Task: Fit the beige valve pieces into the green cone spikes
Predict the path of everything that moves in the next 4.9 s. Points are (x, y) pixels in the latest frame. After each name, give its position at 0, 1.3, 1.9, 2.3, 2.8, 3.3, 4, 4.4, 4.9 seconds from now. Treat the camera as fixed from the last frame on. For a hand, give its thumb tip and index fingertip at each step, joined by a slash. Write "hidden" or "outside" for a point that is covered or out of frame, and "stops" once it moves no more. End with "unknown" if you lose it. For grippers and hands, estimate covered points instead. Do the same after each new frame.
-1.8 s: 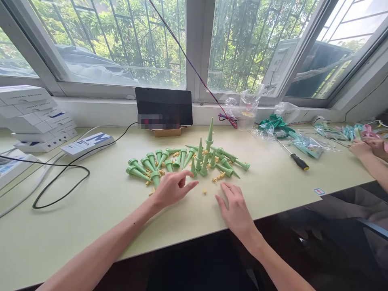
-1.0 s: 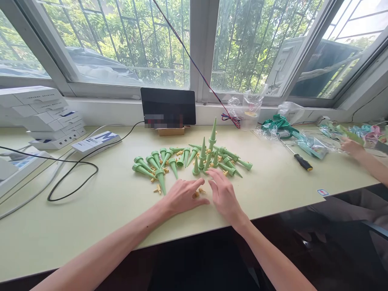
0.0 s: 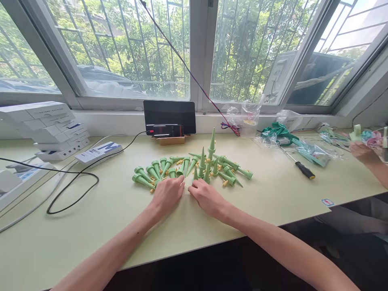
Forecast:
left hand: (183, 182)/(180, 189) (180, 182)/(178, 188) (179, 179)/(176, 187) (196, 181)/(185, 161) (213, 175)/(198, 158) (217, 173)/(207, 158) (221, 172)/(212, 159) (225, 170)/(215, 159) (228, 168)/(216, 159)
right hand: (198, 192)/(194, 198) (174, 229)/(178, 229) (177, 223)/(182, 226) (224, 177)/(218, 181) (241, 155)/(233, 157) (238, 154)/(229, 157) (219, 146)/(211, 141) (220, 142)/(211, 140) (221, 141)/(212, 140)

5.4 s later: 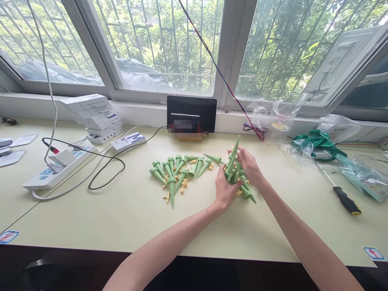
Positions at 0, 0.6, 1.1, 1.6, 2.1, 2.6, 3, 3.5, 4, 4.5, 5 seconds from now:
left hand: (243, 181)/(230, 165) (219, 201)/(213, 177) (166, 159)/(168, 160) (173, 171)/(175, 174) (174, 172)/(176, 175) (178, 175)/(180, 178) (181, 178)/(183, 181) (184, 184)/(186, 189) (183, 186)/(187, 189) (184, 185)/(186, 189) (186, 178)/(192, 172)
right hand: (241, 149)/(231, 146) (219, 209)/(210, 201) (197, 174)/(193, 171) (201, 171)/(201, 163) (202, 176)/(196, 171) (200, 176)/(195, 172) (200, 174)/(203, 164) (202, 173)/(202, 169) (205, 172)/(206, 169) (205, 178)/(202, 171) (194, 183)/(194, 180)

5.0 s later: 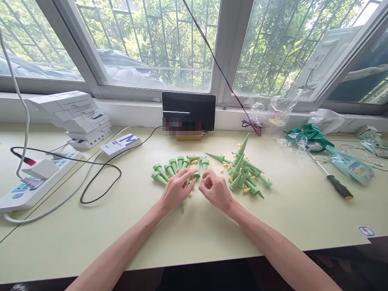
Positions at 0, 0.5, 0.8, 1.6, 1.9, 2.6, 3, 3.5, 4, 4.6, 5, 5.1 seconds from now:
beige valve piece: hidden hidden hidden hidden hidden hidden hidden (206, 184) (218, 186) stops
left hand: (193, 180)/(199, 173) (190, 179)/(199, 176) (186, 175)/(195, 172) (192, 180)/(198, 176) (191, 179)/(198, 177) (191, 177)/(196, 175) (193, 176)/(192, 179) (203, 185)/(195, 193) (198, 156)/(195, 157) (219, 161)/(222, 159) (217, 160)/(221, 158) unknown
right hand: (202, 184)/(202, 181) (197, 192)/(199, 191) (208, 176)/(208, 165) (208, 175)/(213, 167) (213, 175)/(216, 172) (205, 184)/(210, 175) (202, 182)/(201, 178) (210, 187)/(208, 190) (266, 154)/(260, 155) (237, 163)/(233, 158) (237, 164)/(234, 162) (237, 164)/(234, 162)

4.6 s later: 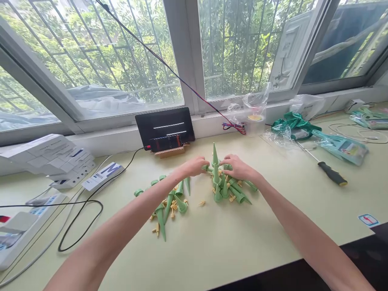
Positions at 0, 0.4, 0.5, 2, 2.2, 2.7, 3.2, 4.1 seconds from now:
green cone spike: (204, 167) (204, 167) hidden (208, 170) (208, 170) (209, 170) (209, 174) (209, 174)
right hand: (223, 171)/(219, 166) (224, 172)/(221, 170) (224, 172)/(221, 170) (223, 170)/(220, 169) (223, 170)/(220, 169) (223, 171)/(220, 169) (228, 165)/(226, 161) (176, 205)/(179, 188)

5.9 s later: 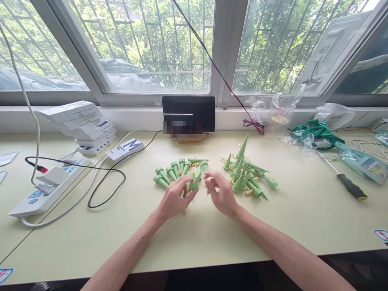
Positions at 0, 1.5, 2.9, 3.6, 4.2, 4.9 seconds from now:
green cone spike: hidden (175, 167) (178, 167) (181, 168) (196, 169) (200, 174)
beige valve piece: hidden hidden (181, 217) (183, 224) (187, 223) (210, 182)
left hand: (196, 190)/(195, 183) (176, 173)/(180, 170) (179, 173)/(183, 173) (183, 177)/(184, 176) (197, 178)/(197, 173) (201, 184)/(198, 177)
right hand: (207, 181)/(204, 177) (192, 210)/(189, 212) (185, 224)/(180, 223) (184, 228)/(183, 226) (198, 223)/(189, 226) (215, 183)/(210, 185)

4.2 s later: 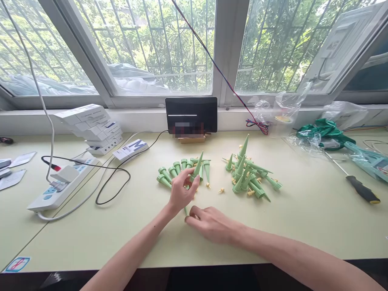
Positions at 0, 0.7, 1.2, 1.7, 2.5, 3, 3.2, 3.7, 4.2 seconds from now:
green cone spike: (197, 169) (201, 174) (202, 178) (202, 190) stops
beige valve piece: (188, 221) (211, 182) (210, 178) (204, 185) (204, 186) (207, 183) (208, 184) stops
left hand: (198, 177)/(199, 173) (202, 183)/(199, 177) (202, 183)/(198, 179) (199, 181)/(202, 178) (201, 182)/(201, 181) (203, 186)/(205, 176) stops
right hand: (199, 222)/(190, 225) (216, 183)/(211, 185) (216, 181)/(209, 179) (210, 187)/(205, 187) (208, 188)/(204, 189) (210, 184)/(208, 185) (211, 183)/(208, 185) (210, 184)/(209, 188) (210, 183)/(211, 192)

